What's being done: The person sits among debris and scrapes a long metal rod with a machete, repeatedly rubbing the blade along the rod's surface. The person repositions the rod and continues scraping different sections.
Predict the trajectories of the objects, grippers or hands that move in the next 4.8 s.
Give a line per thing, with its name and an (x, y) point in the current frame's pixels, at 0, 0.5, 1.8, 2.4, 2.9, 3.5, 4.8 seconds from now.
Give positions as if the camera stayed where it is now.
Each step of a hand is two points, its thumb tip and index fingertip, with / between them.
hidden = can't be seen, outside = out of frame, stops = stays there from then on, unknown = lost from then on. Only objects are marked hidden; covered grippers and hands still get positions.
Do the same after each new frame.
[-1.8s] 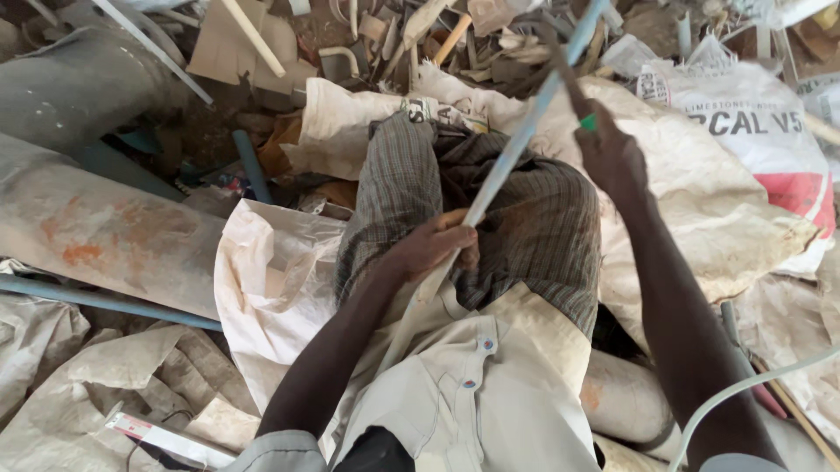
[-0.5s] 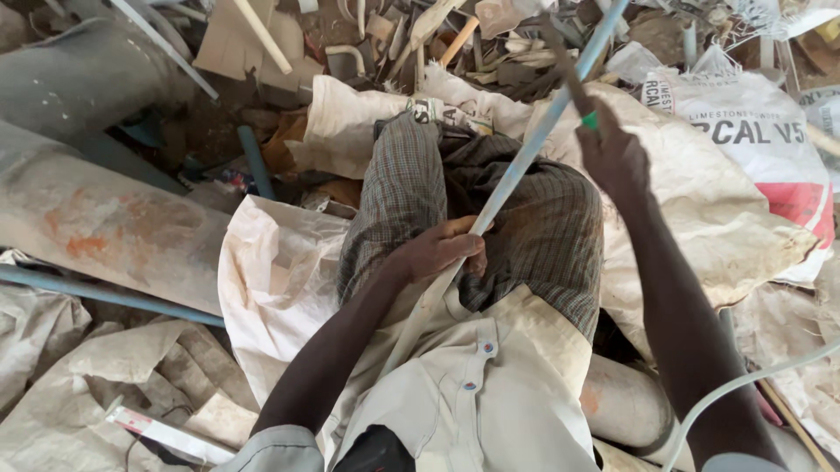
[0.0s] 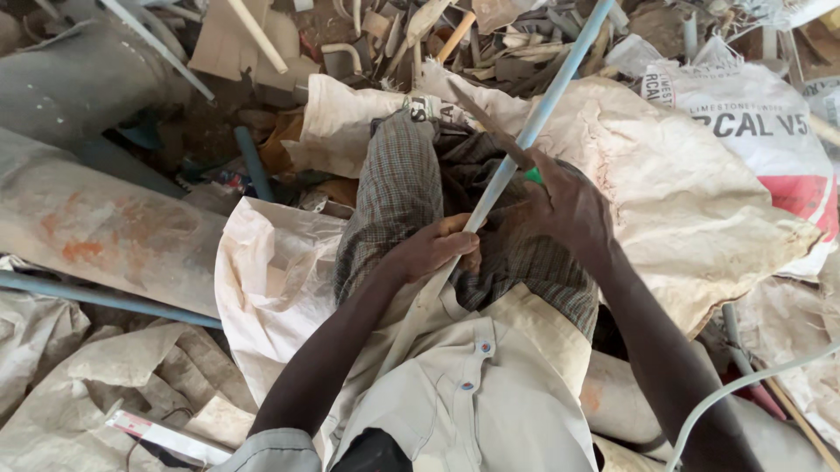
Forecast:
long blue-grey pipe: (508, 168) (506, 168) (501, 174) (486, 123) (427, 205) (414, 198) (411, 211)
green-handled knife: (512, 151) (518, 165) (576, 115) (557, 109) (530, 167) (499, 164) (528, 119)
left hand: (474, 240)/(482, 240) (481, 235)/(487, 236) (479, 230)/(483, 233) (487, 143)/(485, 151) (374, 295)/(369, 272) (367, 295)/(368, 271) (359, 291)/(361, 276)
right hand: (533, 184)/(542, 155) (536, 192)/(540, 161) (571, 150)/(589, 115) (560, 144)/(575, 107) (548, 179)/(550, 158) (526, 195)/(533, 169) (539, 152)/(550, 125)

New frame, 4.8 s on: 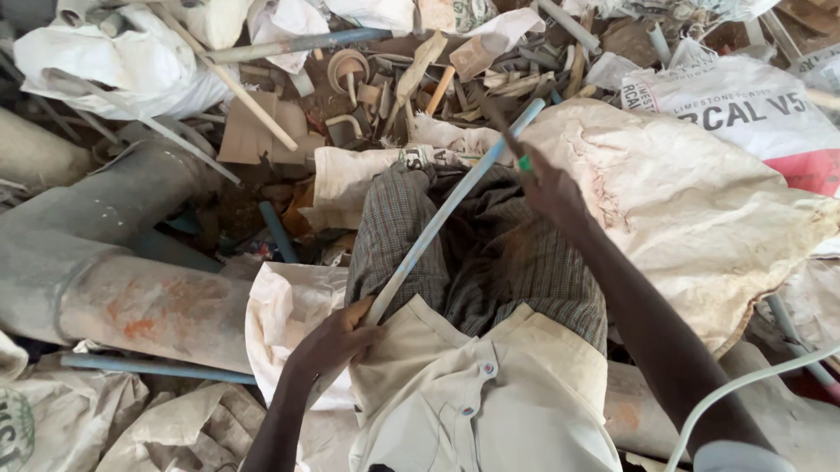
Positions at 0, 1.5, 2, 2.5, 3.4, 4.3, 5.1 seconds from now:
long blue-grey pipe: (417, 249) (406, 256) (403, 253) (404, 246) (398, 246) (395, 249) (387, 264)
green-handled knife: (512, 142) (519, 117) (490, 140) (512, 111) (491, 143) (433, 209) (471, 140)
left hand: (382, 330)/(385, 316) (367, 330)/(377, 321) (367, 322)/(375, 317) (367, 322)/(370, 324) (362, 322)/(363, 329) stops
right hand: (530, 168)/(535, 141) (519, 145)/(528, 117) (508, 146)/(511, 121) (511, 142)/(517, 117) (506, 158)/(509, 132) (456, 219)/(451, 194) (475, 174)/(480, 150)

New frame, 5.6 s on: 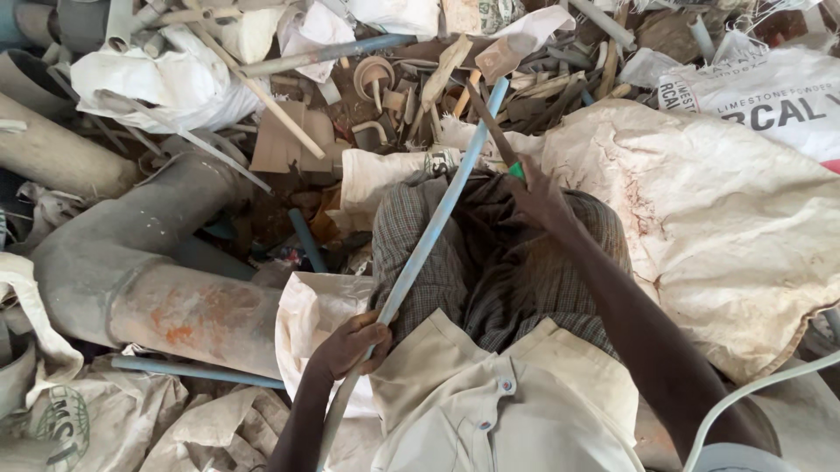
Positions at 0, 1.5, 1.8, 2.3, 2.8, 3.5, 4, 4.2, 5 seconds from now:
long blue-grey pipe: (408, 273) (381, 285) (377, 292) (382, 285) (392, 275) (388, 272) (382, 284) stops
green-handled knife: (504, 147) (451, 242) (512, 169) (522, 156) (465, 217) (476, 198) (436, 249) (507, 176) (510, 158)
left hand: (385, 327)/(388, 335) (365, 336)/(354, 301) (367, 333)/(356, 300) (368, 328)/(357, 295) stops
right hand: (504, 178)/(511, 158) (475, 257)/(472, 234) (510, 202)/(518, 190) (515, 192)/(523, 177) (480, 239)/(479, 220) (483, 228)/(489, 209) (461, 258)/(460, 233) (508, 198)/(524, 173) (512, 195)/(525, 175)

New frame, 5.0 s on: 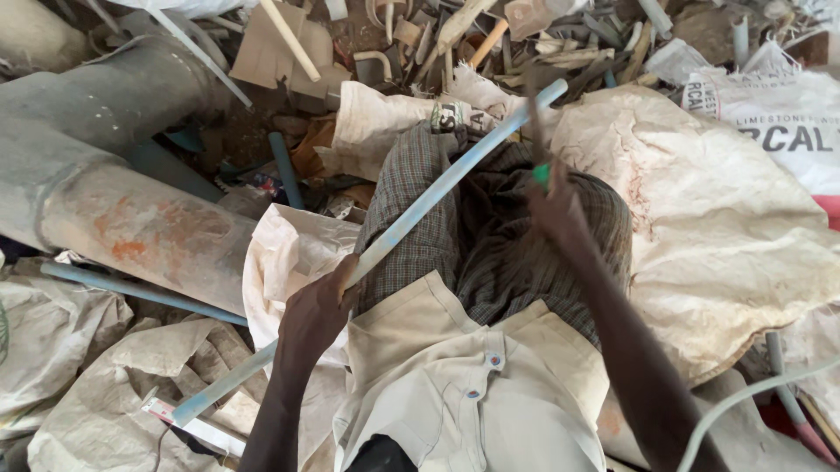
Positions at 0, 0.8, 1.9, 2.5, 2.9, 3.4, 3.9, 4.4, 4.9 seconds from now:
long blue-grey pipe: (375, 252) (383, 246) (381, 255) (379, 271) (381, 276) (402, 253) (396, 216) outside outside
green-handled knife: (538, 147) (464, 222) (540, 169) (543, 166) (524, 195) (478, 209) (536, 181) (538, 178) (524, 181)
left hand: (356, 292)/(352, 254) (357, 292)/(352, 257) (355, 291)/(356, 259) (361, 302)/(357, 267) (363, 308)/(362, 274) (365, 304)/(365, 269) (360, 294)/(352, 262) (55, 321)/(56, 319) outside
right hand: (532, 187)/(548, 168) (472, 244)/(478, 218) (519, 206)/(530, 201) (527, 203)/(535, 194) (509, 234)/(519, 223) (483, 242)/(494, 234) (515, 223)/(519, 217) (519, 213)/(528, 198) (513, 220)/(518, 209)

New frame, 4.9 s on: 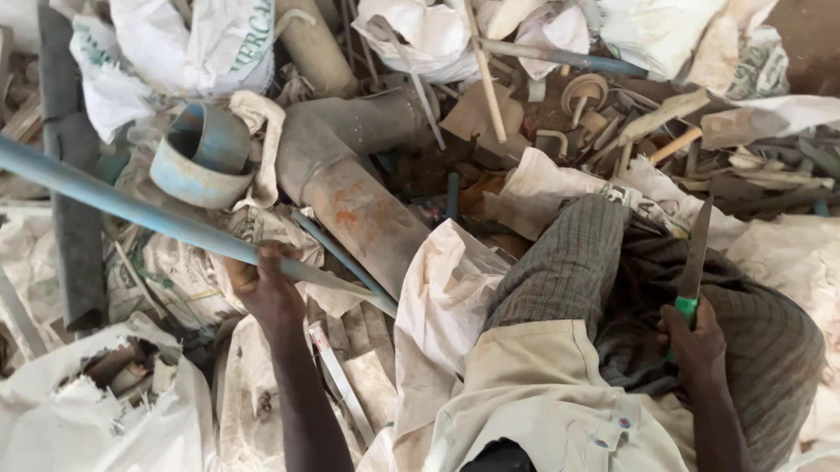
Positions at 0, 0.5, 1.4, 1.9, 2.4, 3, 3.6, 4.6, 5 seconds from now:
long blue-grey pipe: (197, 233) (212, 267) (293, 270) (372, 263) (663, 265) (660, 295) (695, 317) (695, 317) (698, 324)
green-handled knife: (692, 278) (673, 282) (669, 283) (661, 278) (750, 301) (752, 296) (806, 316) (800, 323) (813, 333)
left hand: (269, 246)/(264, 247) (189, 237)/(164, 227) (262, 259)/(267, 262) (311, 291)/(325, 278) (548, 251)/(565, 250) (604, 271)/(614, 269) (631, 308)/(636, 298) (591, 302)/(610, 286) (589, 302)/(604, 288)
right hand: (668, 314)/(677, 305) (657, 316)/(672, 300) (654, 314)/(671, 294) (647, 312)/(666, 294) (721, 322)/(725, 304) (728, 319)/(717, 308) (784, 336)/(762, 328) (790, 338)/(766, 329) (801, 344)/(774, 337)

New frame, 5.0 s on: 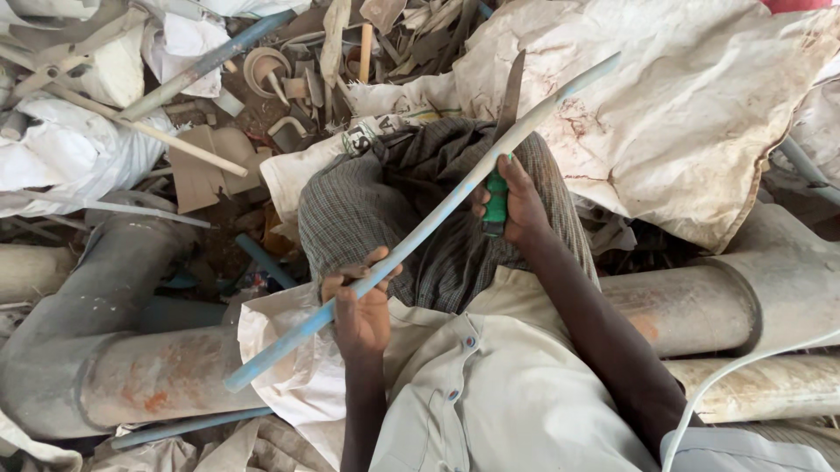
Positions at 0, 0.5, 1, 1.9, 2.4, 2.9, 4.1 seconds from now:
long blue-grey pipe: (433, 219) (464, 208) (464, 205) (486, 184) (505, 167) (496, 125) (393, 121)
green-handled knife: (504, 142) (527, 140) (515, 138) (533, 131) (540, 121) (527, 83) (417, 172)
left hand: (343, 296)/(341, 275) (373, 287)/(372, 269) (392, 283)/(382, 254) (382, 266)/(400, 238) (387, 280)/(387, 247) (449, 250)/(456, 227) (422, 181)/(427, 163)
right hand: (504, 157)/(491, 165) (535, 153)/(510, 161) (531, 155)/(512, 159) (545, 141)/(524, 147) (549, 140)/(528, 145) (524, 106)/(516, 99) (448, 180)/(431, 157)

